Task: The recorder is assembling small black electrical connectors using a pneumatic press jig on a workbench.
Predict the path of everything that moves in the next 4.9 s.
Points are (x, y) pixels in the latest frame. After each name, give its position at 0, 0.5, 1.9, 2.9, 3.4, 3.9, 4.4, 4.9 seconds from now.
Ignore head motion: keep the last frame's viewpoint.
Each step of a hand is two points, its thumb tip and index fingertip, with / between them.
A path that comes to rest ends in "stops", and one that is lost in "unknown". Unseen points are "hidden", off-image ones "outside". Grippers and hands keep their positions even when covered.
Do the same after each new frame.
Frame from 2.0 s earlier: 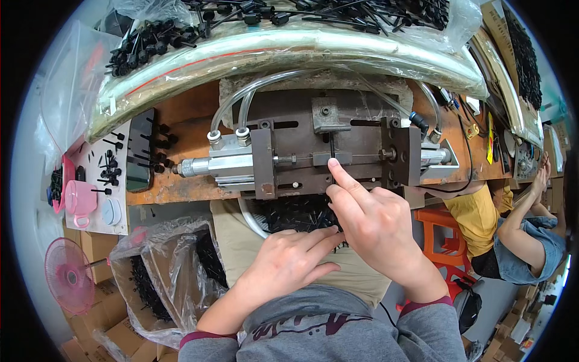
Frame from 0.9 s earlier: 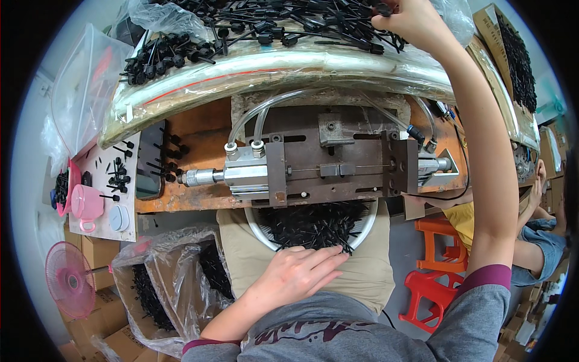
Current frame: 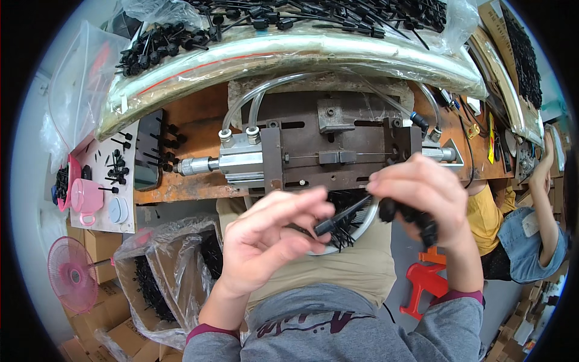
bunch of black connector stems: (409, 216) (437, 205) (382, 240) (387, 236) (407, 243) (404, 241) hidden hidden
black plastic connector stem: (341, 216) (339, 169) (335, 176) hidden hidden hidden hidden hidden
black plastic connector stem: hidden hidden (364, 225) (337, 163) hidden hidden hidden hidden
black plastic connector stem: hidden hidden hidden hidden (334, 171) (337, 152) (338, 173) hidden
left hand: (315, 245)/(317, 194) (328, 222)/(338, 201) (356, 250)/(365, 228) (353, 227)/(356, 204) (335, 220)/(341, 202) (336, 207)/(339, 189) (376, 264)/(372, 235) (365, 255)/(371, 229)
right hand: (389, 201)/(376, 185) (393, 185)/(404, 167) (369, 225)/(367, 204) (375, 222)/(376, 199) (386, 200)/(396, 182) (372, 224)/(379, 191) (362, 208)/(364, 189) (359, 200)/(364, 180)

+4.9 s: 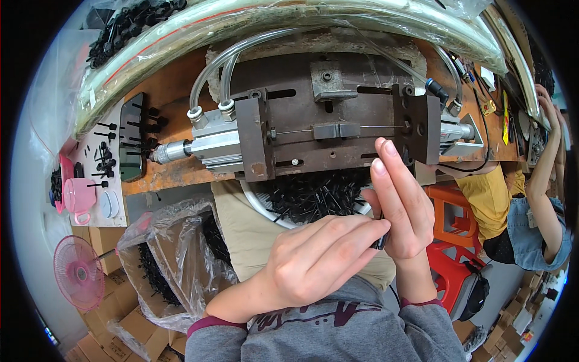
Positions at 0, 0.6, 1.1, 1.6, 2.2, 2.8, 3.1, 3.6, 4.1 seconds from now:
black plastic connector stem: (380, 237) (339, 143) (336, 124) (337, 122) (338, 170) (337, 231) (335, 238) (271, 224) hidden
black plastic connector stem: hidden (401, 236) (411, 239) (379, 175) (339, 135) hidden hidden hidden hidden
left hand: (370, 248)/(378, 221) (336, 208)/(346, 184) (334, 184)/(336, 168) (336, 188)/(340, 170) (335, 236)/(328, 215) (336, 238)/(349, 236) (326, 247)/(350, 244) (313, 226)/(313, 208) unknown
right hand: (364, 183)/(371, 159) (385, 186)/(397, 164) (365, 252)/(418, 181) (364, 214)/(377, 195) (342, 193)/(346, 177) (368, 212)/(362, 180) (349, 202)/(334, 193) (332, 220)/(332, 199) (344, 217)/(338, 200)

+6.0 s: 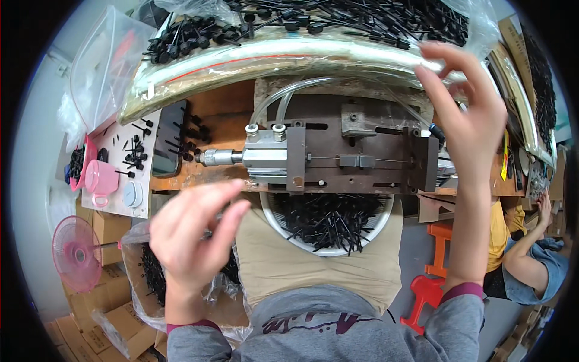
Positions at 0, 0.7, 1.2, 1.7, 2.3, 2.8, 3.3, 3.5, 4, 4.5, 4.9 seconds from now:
black plastic connector stem: hidden hidden (385, 163) (356, 162) (357, 154) (360, 181) hidden hidden hidden hidden hidden
black plastic connector stem: hidden hidden (393, 170) (402, 217) (403, 223) (400, 215) (392, 223) (394, 225) (394, 227) (389, 229) (383, 218)
left hand: (240, 200)/(235, 184) (298, 246)/(301, 236) (355, 228)/(366, 201) (352, 218)/(356, 202) (351, 208)/(355, 192) (373, 259)/(387, 234) (368, 272)/(378, 252) (364, 278)/(375, 260) (366, 273)/(374, 257) (364, 275)/(371, 258) (364, 270)/(370, 251)
right hand: (425, 72)/(427, 51) (386, 23)/(392, 19) (366, 178)/(365, 188) (405, 217)/(400, 196) (396, 224)/(404, 218) (388, 217)/(392, 217) (413, 193)/(397, 198) (425, 187)/(409, 193) (414, 196)/(400, 202) (405, 207)/(397, 208) (388, 214)/(382, 211)

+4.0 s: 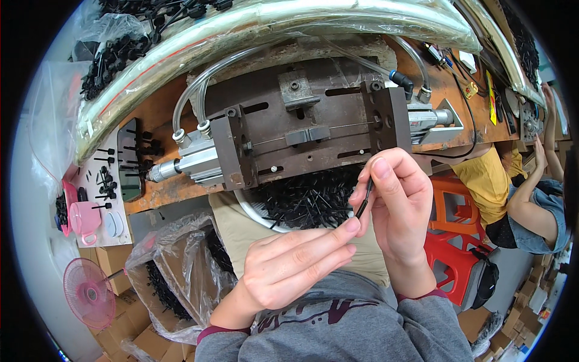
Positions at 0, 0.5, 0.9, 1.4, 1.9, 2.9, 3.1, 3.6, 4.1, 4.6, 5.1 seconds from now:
black plastic connector stem: (364, 205) (358, 209) (349, 196) (307, 127) (310, 123) hidden hidden hidden hidden hidden hidden
left hand: (345, 260)/(346, 244) (343, 262)/(343, 245) (342, 256)/(340, 237) (322, 190)/(317, 173) (322, 185)/(317, 169) (350, 267)/(351, 234) (350, 271)/(350, 242) (343, 275)/(339, 245) (346, 278)/(344, 247) (344, 273)/(344, 243) (304, 218)/(303, 170)
right hand: (381, 164)/(365, 174) (371, 179)/(361, 182) (352, 191)/(345, 188) (348, 203)/(343, 195) (351, 138)/(350, 123) outside outside outside outside unknown

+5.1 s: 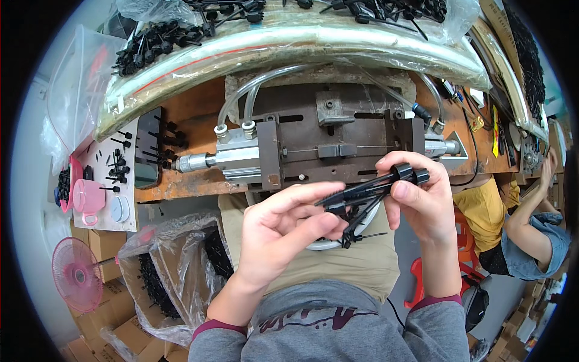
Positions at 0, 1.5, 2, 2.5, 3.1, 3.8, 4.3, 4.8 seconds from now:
bunch of black connector stems: (375, 188) (399, 199) (364, 207) (395, 206) (401, 208) (359, 199) hidden hidden
black plastic connector stem: hidden (336, 143) (338, 166) hidden hidden hidden hidden hidden
black plastic connector stem: hidden hidden hidden (336, 159) (336, 143) hidden hidden hidden
black plastic connector stem: hidden hidden hidden hidden hidden (333, 241) (336, 155) (337, 142)
black plastic connector stem: hidden hidden hidden hidden hidden hidden (392, 186) (420, 184)
left hand: (330, 223)/(332, 180) (335, 200)/(337, 184) (357, 242)/(357, 221) (329, 212)/(339, 192) (330, 199)/(339, 182) (359, 260)/(346, 222) (333, 210)/(339, 193) (336, 202)/(338, 184)
right hand: (391, 186)/(374, 159) (391, 207)/(400, 190) (366, 232)/(367, 211) (378, 207)/(391, 198) (384, 212)/(396, 205) (357, 231)/(355, 206) (384, 209)/(409, 194) (397, 224)/(424, 187)

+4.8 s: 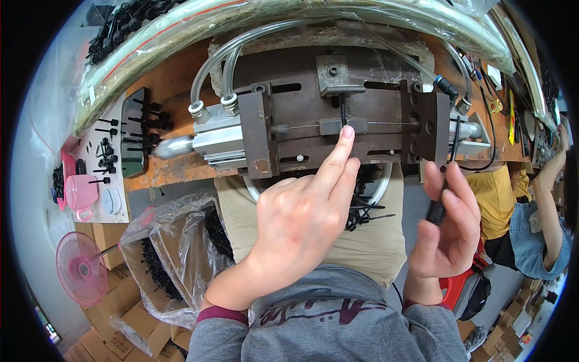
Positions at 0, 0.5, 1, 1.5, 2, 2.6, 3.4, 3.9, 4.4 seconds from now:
black plastic connector stem: (344, 116) (327, 248) (306, 196) (320, 217) (256, 219) hidden (107, 138) hidden hidden
black plastic connector stem: (446, 176) (358, 138) (343, 119) (345, 145) hidden hidden hidden hidden hidden
left hand: (342, 187)/(344, 167) (336, 237)/(341, 212) (312, 230)/(316, 174) (313, 231)/(337, 226) (300, 239)/(302, 207) unknown
right hand: (414, 221)/(450, 180) (367, 197)/(369, 177) (357, 189)/(353, 169) (335, 203)/(322, 189) (312, 233)/(309, 210) (339, 221)/(327, 188) (374, 244)/(356, 204) (364, 256)/(350, 213) (376, 253)/(366, 208)

